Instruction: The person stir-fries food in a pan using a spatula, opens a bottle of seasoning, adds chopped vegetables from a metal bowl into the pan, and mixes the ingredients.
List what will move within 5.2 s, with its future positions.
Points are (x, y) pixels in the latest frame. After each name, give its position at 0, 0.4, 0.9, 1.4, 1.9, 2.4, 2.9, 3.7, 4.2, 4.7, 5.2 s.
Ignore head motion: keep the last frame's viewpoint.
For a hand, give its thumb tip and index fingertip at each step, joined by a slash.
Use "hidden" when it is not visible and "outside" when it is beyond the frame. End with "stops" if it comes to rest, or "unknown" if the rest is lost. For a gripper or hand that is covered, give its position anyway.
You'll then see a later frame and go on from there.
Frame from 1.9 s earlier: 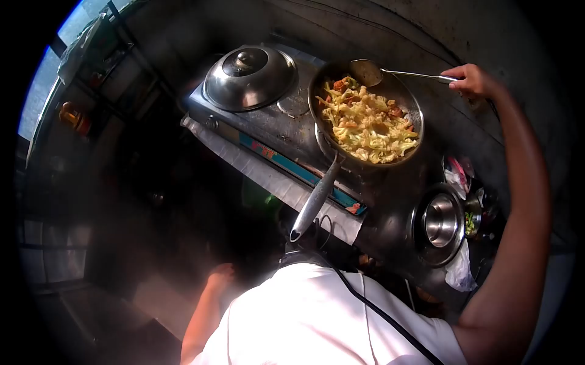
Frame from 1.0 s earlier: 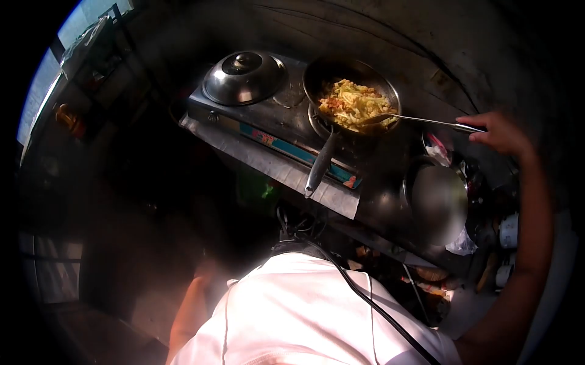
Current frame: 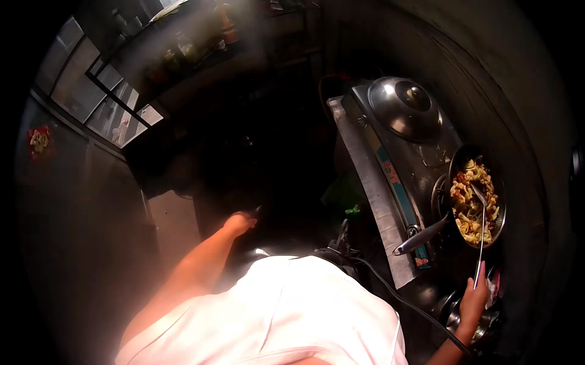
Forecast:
long metal spatula: (483, 228) (467, 238) stops
red-labeled seasoning bottle: hidden hidden (162, 70) (161, 68) (175, 63) (290, 121) (407, 218) (492, 243) (500, 232) (513, 230) (512, 217)
gold bottle cap: hidden hidden hidden hidden (171, 48) (226, 60) (402, 148) (308, 138) (306, 138) (315, 138) (313, 137)
left hand: (255, 221)/(251, 224) (215, 131)/(217, 142) (165, 63)/(152, 63) (160, 55)/(156, 54) (174, 51)/(174, 47) (260, 90)/(275, 74) (398, 160)/(416, 153) (307, 135)/(311, 142) (307, 137)/(312, 142) (317, 136)/(320, 142) (315, 137)/(319, 141)
right hand: (471, 283)/(483, 261) (482, 253)/(509, 240) (320, 102)/(346, 88) (278, 82)/(291, 73) (209, 87)/(221, 61) (272, 134)/(297, 111) (382, 240)/(421, 223) (482, 256)/(499, 246) (491, 245)/(508, 235) (506, 221)/(516, 220) (512, 202)/(515, 202)

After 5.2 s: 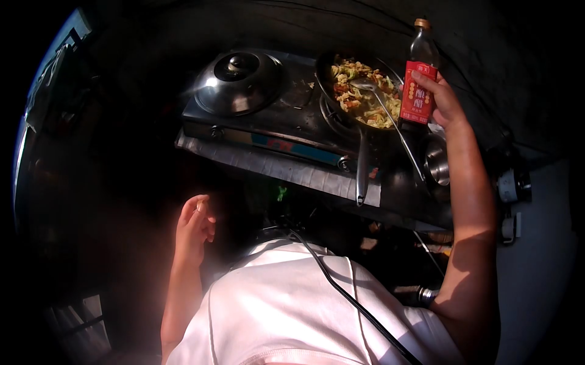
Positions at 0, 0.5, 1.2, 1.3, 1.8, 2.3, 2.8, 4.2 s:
red-labeled seasoning bottle: (419, 82) (415, 97) (408, 90) (409, 90) (412, 90) (307, 89) (113, 224) (77, 251)
gold bottle cap: (201, 203) (192, 211) (186, 214) (184, 214) (175, 215) (141, 194) (88, 221) (60, 240)
left hand: (202, 203)/(208, 199) (192, 211)/(198, 207) (186, 213)/(191, 208) (185, 213)/(190, 209) (176, 215)/(180, 210) (141, 198)/(150, 189) (91, 233)/(91, 216) (71, 251)/(64, 239)
right hand: (413, 75)/(413, 70) (411, 106)/(418, 87) (411, 107)/(418, 87) (413, 108)/(419, 87) (416, 107)/(423, 85) (296, 110)/(308, 74) (137, 235)/(122, 209) (94, 262)/(78, 231)

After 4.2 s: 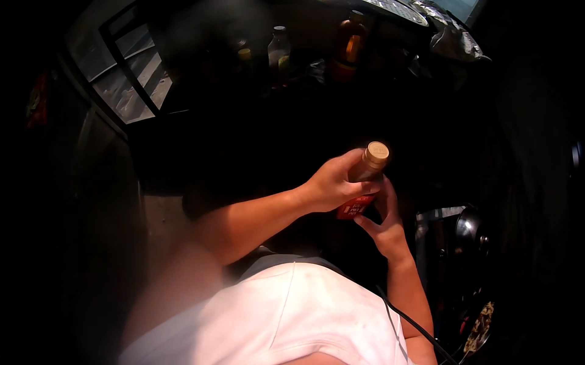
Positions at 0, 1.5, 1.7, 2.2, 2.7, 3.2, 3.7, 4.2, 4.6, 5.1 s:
long metal spatula: hidden (469, 353) (475, 351) outside (488, 362) (489, 348) (498, 337) (492, 355) outside (490, 362)
cauliflower stir-fry: (479, 328) (479, 328) (479, 328) (492, 349) (492, 341) (483, 328) (479, 330) (487, 340) (497, 347) (493, 341)
left hand: (376, 187)/(381, 162) (330, 154)/(328, 137) (377, 250)/(382, 233) (455, 363)/(453, 357) (456, 363)/(453, 357) (412, 324)/(409, 320) (375, 309)/(374, 305) (364, 311)/(362, 309) (374, 287)/(374, 284) (347, 292)/(350, 290)
right hand: (357, 218)/(382, 178) outside outside unknown

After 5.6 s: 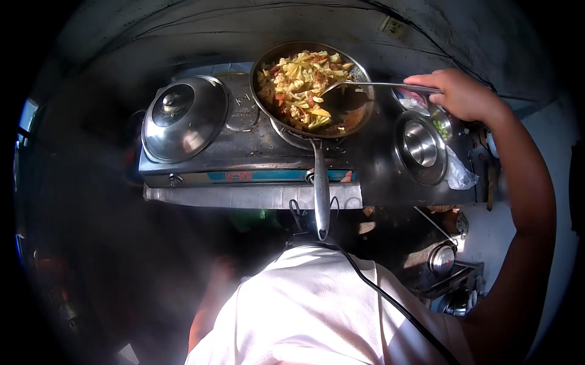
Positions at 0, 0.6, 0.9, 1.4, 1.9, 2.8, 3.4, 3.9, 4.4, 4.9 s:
long metal spatula: (377, 84) (365, 66) (375, 45) (324, 52) (404, 75) (390, 88) (379, 65) (380, 53) (370, 120) (375, 89)
cauliflower stir-fry: (302, 87) (304, 90) (309, 95) (316, 101) (320, 99) (313, 90) (308, 89) (307, 95) stops
left hand: (233, 264)/(232, 256) (236, 278)/(236, 271) (233, 272)/(232, 269) (241, 289)/(242, 286) (225, 259)/(224, 254) (225, 270)/(225, 266) (231, 274)/(231, 271) (240, 276)/(238, 271) (242, 279)/(241, 275) (231, 264)/(232, 261)
right hand: (437, 97)/(413, 80) (409, 73)/(396, 62) (422, 50)/(409, 40) (373, 33)/(348, 24) (474, 100)/(452, 74) (440, 100)/(425, 86) (415, 65)/(411, 67) (429, 64)/(422, 51) (389, 119)/(383, 126) (424, 118)/(418, 97)

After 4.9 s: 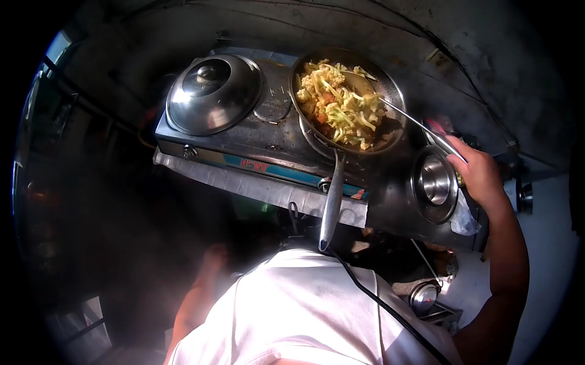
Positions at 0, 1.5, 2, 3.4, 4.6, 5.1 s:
long metal spatula: (407, 116) (371, 64) (422, 118) (396, 180) stops
small metal bowl: (461, 167) (461, 167) (461, 167) (454, 166) (391, 67) (426, 74)
chopped green and red peppers: (459, 170) (459, 170) (459, 170) (453, 172) (348, 95) (348, 95)
left hand: (222, 248)/(223, 245) (217, 264)/(217, 260) (214, 247)/(216, 242) (262, 276)/(260, 271) (254, 287)/(253, 282) (244, 272)/(244, 269)
right hand: (451, 159)/(450, 137) (426, 71)/(415, 60) (486, 161)/(474, 133) (461, 182)/(459, 182) (415, 58)/(416, 49) (460, 77)/(462, 65)

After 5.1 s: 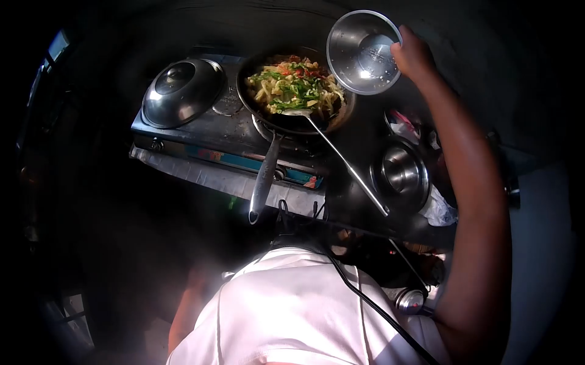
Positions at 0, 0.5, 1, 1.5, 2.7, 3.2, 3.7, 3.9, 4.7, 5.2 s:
long metal spatula: (338, 155) (338, 155) (338, 155) (334, 140) (334, 114) (338, 102) (364, 63) (339, 69) (310, 60) (370, 87)
small metal bowl: (365, 52) (448, 176) (433, 162) (429, 154) stops
chopped green and red peppers: (294, 84) (294, 84) (294, 84) (294, 84) (280, 96) (274, 96) (284, 108) (280, 107) (283, 115) hidden
cauliflower stir-fry: (292, 88) (292, 88) (292, 88) (292, 88) (294, 88) (291, 86) (297, 94) (295, 92) (298, 105) (298, 102)
left hand: (206, 265)/(207, 263) (220, 262)/(220, 258) (247, 250)/(245, 246) (228, 249)/(227, 244) (209, 256)/(210, 256) (214, 275)/(214, 269) (216, 268)/(216, 265) (220, 277)/(219, 272) (219, 277)/(219, 274) (208, 252)/(209, 248)
right hand: (394, 45)/(396, 34) (456, 189)/(457, 189) (438, 178)/(436, 179) (373, 184)/(359, 155) (372, 144)/(362, 122) (389, 120)/(373, 100) (399, 62)/(395, 63) (377, 74)/(371, 73) (364, 55)/(343, 43) (440, 121)/(421, 92)

